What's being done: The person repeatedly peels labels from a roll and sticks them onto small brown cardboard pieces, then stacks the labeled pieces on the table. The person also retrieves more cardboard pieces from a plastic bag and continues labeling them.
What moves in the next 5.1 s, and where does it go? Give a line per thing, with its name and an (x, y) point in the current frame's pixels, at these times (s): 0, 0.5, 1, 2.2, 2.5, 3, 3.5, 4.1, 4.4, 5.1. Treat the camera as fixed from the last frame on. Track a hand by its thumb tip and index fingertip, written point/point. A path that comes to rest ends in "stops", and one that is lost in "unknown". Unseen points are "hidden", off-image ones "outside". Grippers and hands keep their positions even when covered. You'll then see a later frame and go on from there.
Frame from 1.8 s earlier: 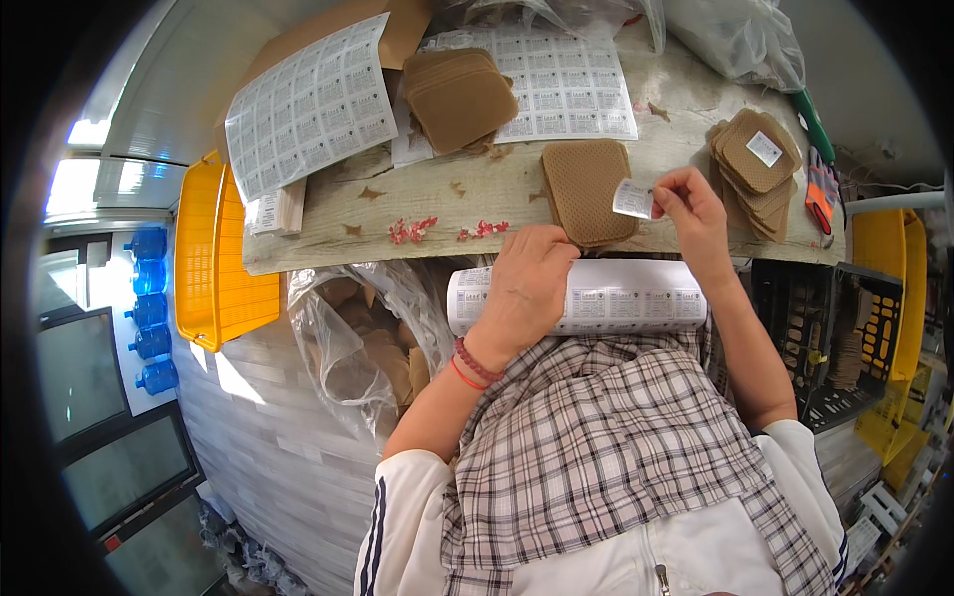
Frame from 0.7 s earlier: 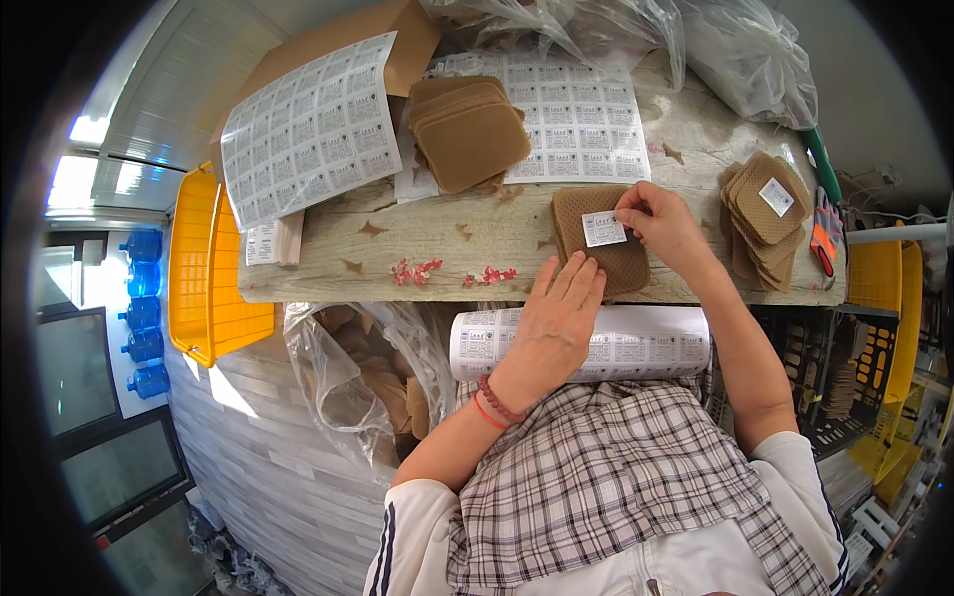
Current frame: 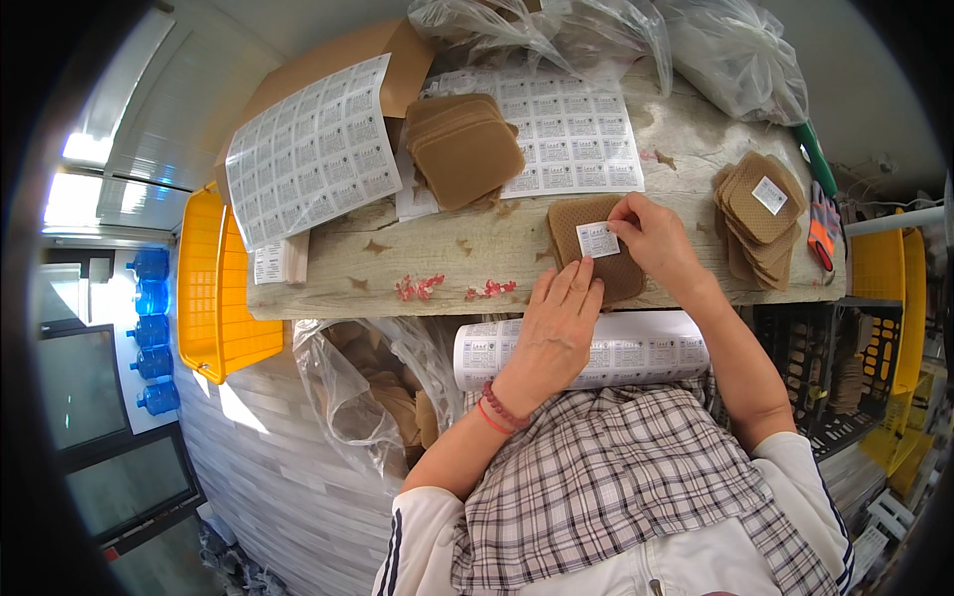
curled white label sheet: (584, 352) (584, 352) (584, 352) (580, 360) (579, 364) (579, 364) (581, 369) stops
brown cardboard piece: (598, 247) (598, 247) (597, 246) (743, 197) stops
small white label: (598, 240) (597, 237) (591, 231) (745, 192) stops
left hand: (589, 316)/(597, 282) (590, 311)/(597, 282) (583, 301)/(594, 278) (550, 363)/(539, 319) (555, 372)/(544, 334) (551, 358)/(545, 337) (554, 360)/(551, 337) (559, 364)/(559, 342) (559, 364)/(561, 345) (560, 364)/(563, 349)
right hand: (611, 223)/(617, 221) (616, 222)/(617, 193) (606, 207)/(607, 198) (582, 341)/(578, 319) (577, 346)/(571, 329) (583, 357)/(570, 344) (583, 359)/(569, 340) (593, 348)/(582, 340) (591, 351)/(584, 347) (588, 358)/(585, 354)

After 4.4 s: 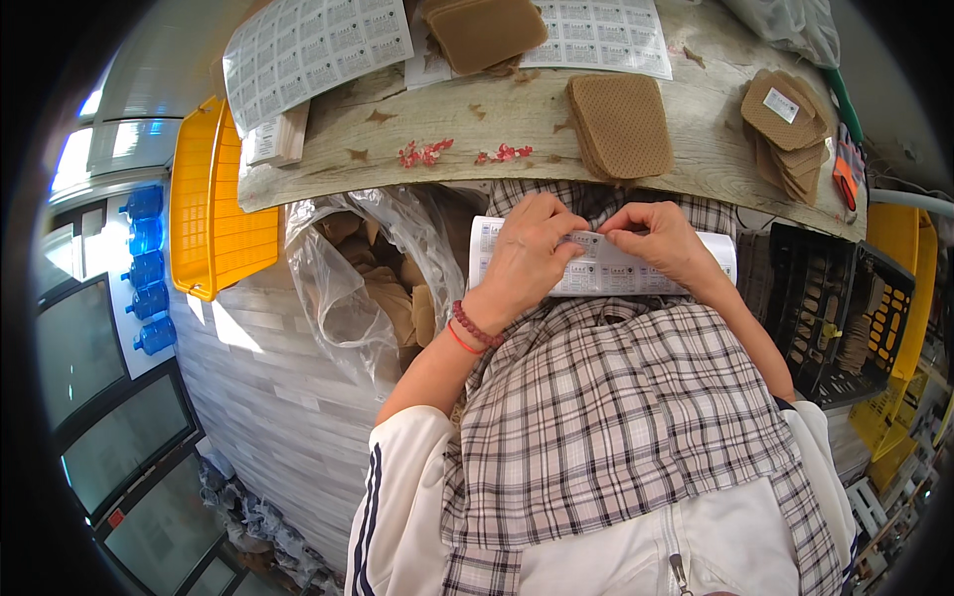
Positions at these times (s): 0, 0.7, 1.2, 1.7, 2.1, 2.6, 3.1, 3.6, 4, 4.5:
curled white label sheet: (602, 262) (600, 264) (601, 263) (600, 262) (608, 256) (609, 241) stops
small white label: hidden hidden hidden (604, 239) (585, 240) (640, 121) (629, 125) (628, 122) stops
left hand: (576, 249)/(580, 227) (577, 250)/(581, 233) (574, 243)/(574, 223) (568, 237)/(567, 217) (538, 221)/(540, 217) (607, 190)/(618, 154) (609, 192)/(618, 155) (611, 195)/(619, 151) (622, 198)/(623, 136) (617, 193)/(619, 138)
right hand: (612, 237)/(603, 235) (608, 244)/(604, 242) (602, 239)/(598, 225) (599, 231)/(599, 226) (610, 241)/(613, 241) (656, 105)/(655, 106) (642, 107)/(644, 107) (642, 108)/(644, 106) (641, 110)/(644, 106) (644, 105)/(645, 96)

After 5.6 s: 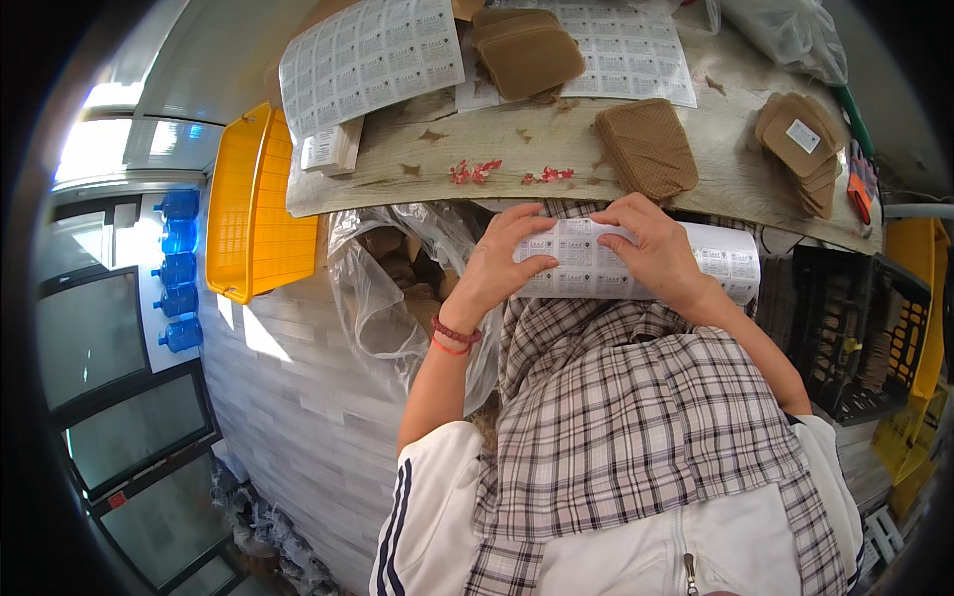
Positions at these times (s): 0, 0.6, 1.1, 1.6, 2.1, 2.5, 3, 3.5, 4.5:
curled white label sheet: (629, 261) (649, 267) (682, 267) (685, 273) (683, 276) (684, 275) (680, 277) (677, 252) (676, 255)
small white label: hidden hidden hidden hidden hidden (629, 254) (631, 254) (678, 170) (656, 151)
left hand: (551, 261)/(549, 223) (572, 288)/(575, 233) (614, 270)/(615, 244) (611, 269)/(615, 248) (617, 263)/(621, 244) (616, 261)/(620, 245) (610, 261)/(611, 244) (615, 214)/(616, 186) (649, 216)/(652, 177)
right hand: (611, 233)/(606, 212) (613, 267)/(618, 227) (654, 276)/(655, 242) (649, 265)/(651, 248) (652, 262)/(651, 245) (653, 260)/(651, 250) (651, 257)/(652, 253) (692, 158)/(693, 155) (665, 133)/(667, 130)

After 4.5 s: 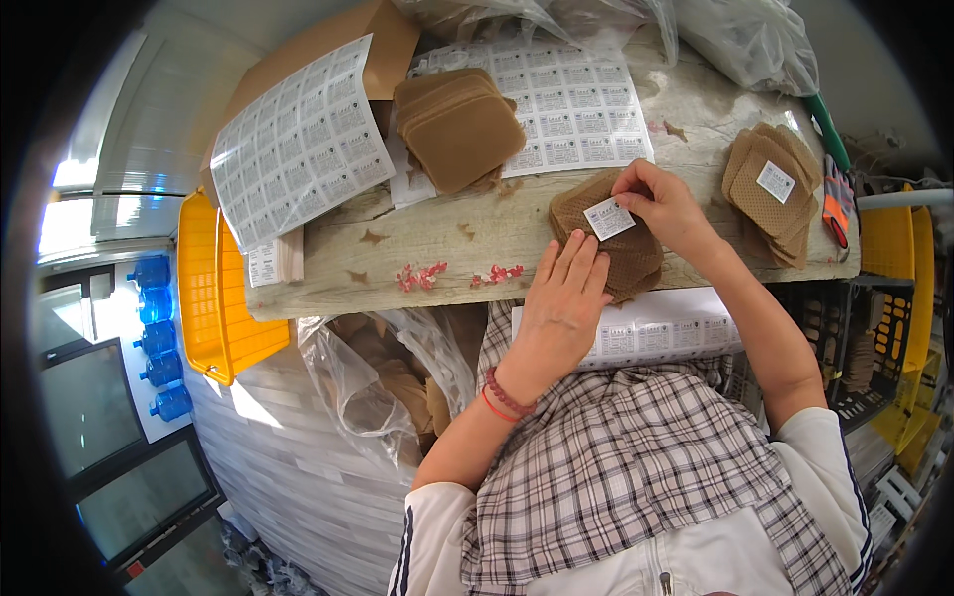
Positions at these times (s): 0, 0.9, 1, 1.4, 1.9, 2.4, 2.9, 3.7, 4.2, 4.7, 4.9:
brown cardboard piece: (607, 229) (607, 229) (607, 229) (607, 229) (609, 220) (754, 191) stops
small white label: (608, 218) (608, 218) (607, 218) (606, 218) (614, 213) (756, 186) stops
small white label: hidden hidden hidden hidden hidden hidden hidden (532, 345) (545, 346) (632, 246) (618, 223)
left hand: (604, 297)/(604, 258) (604, 297)/(602, 258) (602, 296)/(604, 258) (601, 295)/(604, 261) (586, 296)/(588, 257) (540, 328)/(532, 301) (543, 355)/(533, 312) (543, 343)/(543, 332) (532, 324)/(545, 327) (547, 299)/(556, 272) (592, 291)/(599, 258)
right hand: (617, 198)/(619, 195) (615, 200)/(617, 197) (615, 200)/(618, 196) (621, 194)/(620, 169) (644, 180)/(642, 171) (711, 226)/(721, 205) (561, 341)/(556, 323) (560, 343)/(556, 337) (566, 352)/(564, 353) (643, 233)/(644, 229) (629, 206)/(630, 203)

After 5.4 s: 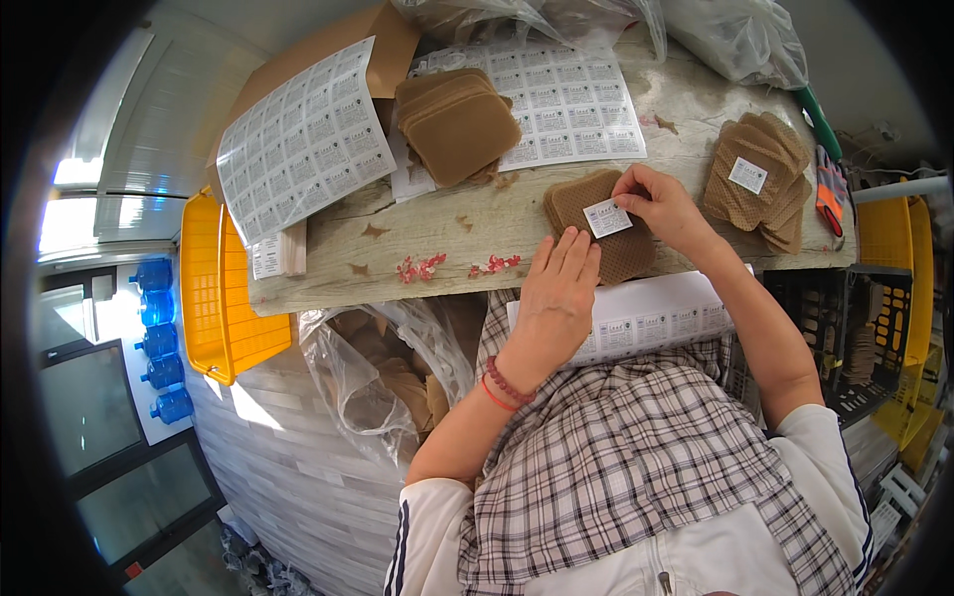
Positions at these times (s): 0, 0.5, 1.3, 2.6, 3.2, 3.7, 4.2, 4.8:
curled white label sheet: (632, 317) (632, 317) (632, 317) (581, 343) (534, 355) (534, 356) (536, 357) (521, 355)
brown cardboard piece: (602, 225) (602, 225) (602, 225) (745, 150) stops
small white label: (607, 218) (603, 218) (605, 214) (748, 144) stops
small white label: hidden hidden hidden hidden hidden (629, 313) (628, 333) (601, 212)
left hand: (588, 279)/(593, 248) (607, 289)/(599, 226) (598, 282)/(587, 221) (566, 349)/(559, 318) (588, 334)/(585, 307) (593, 325)/(594, 305) (590, 324)/(591, 306) (594, 308)/(592, 298)
right hand: (616, 201)/(618, 198) (616, 203)/(617, 191) (621, 194)/(626, 188) (608, 352)/(615, 314) (623, 328)/(623, 296) (639, 309)/(640, 296) (647, 338)/(652, 331) (606, 193)/(608, 193)

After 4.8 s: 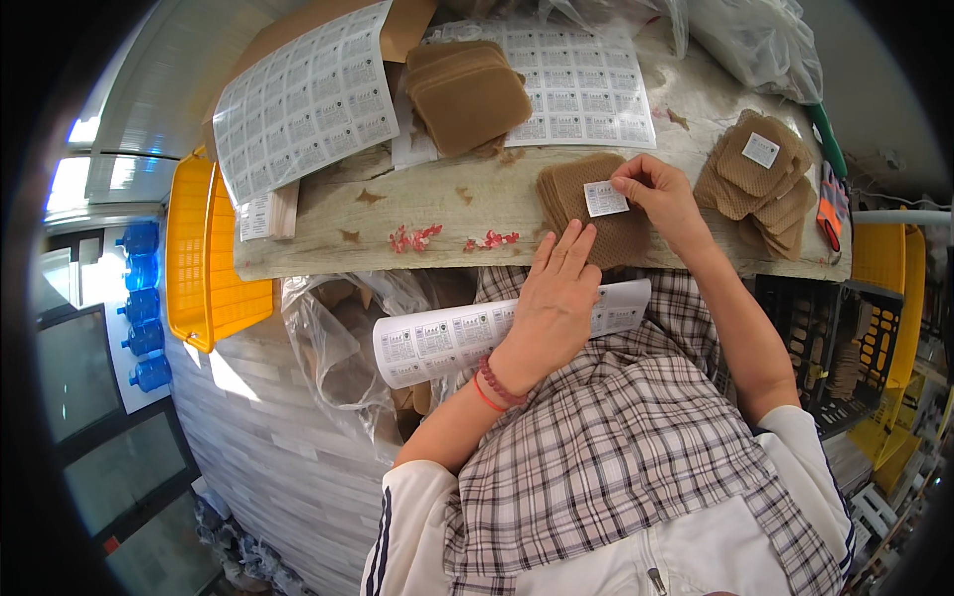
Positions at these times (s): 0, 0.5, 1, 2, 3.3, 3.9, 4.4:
brown cardboard piece: (599, 209) (599, 209) (599, 209) (601, 212) (623, 292) (600, 263) (608, 281)
small white label: (605, 198) (604, 201) (600, 202) (600, 194) (616, 267) (606, 301) (610, 260)
left hand: (590, 294)/(590, 284) (589, 292)/(586, 284) (584, 287)/(585, 279) (579, 281)/(579, 270) (579, 222)/(609, 212) (557, 198)/(585, 196) (574, 199)/(608, 200)
right hand: (613, 180)/(614, 181) (611, 184)/(614, 184) (608, 191)/(612, 156) (630, 171)/(638, 162) (633, 246)/(638, 231) (639, 304)/(641, 317) (630, 238)/(636, 236)

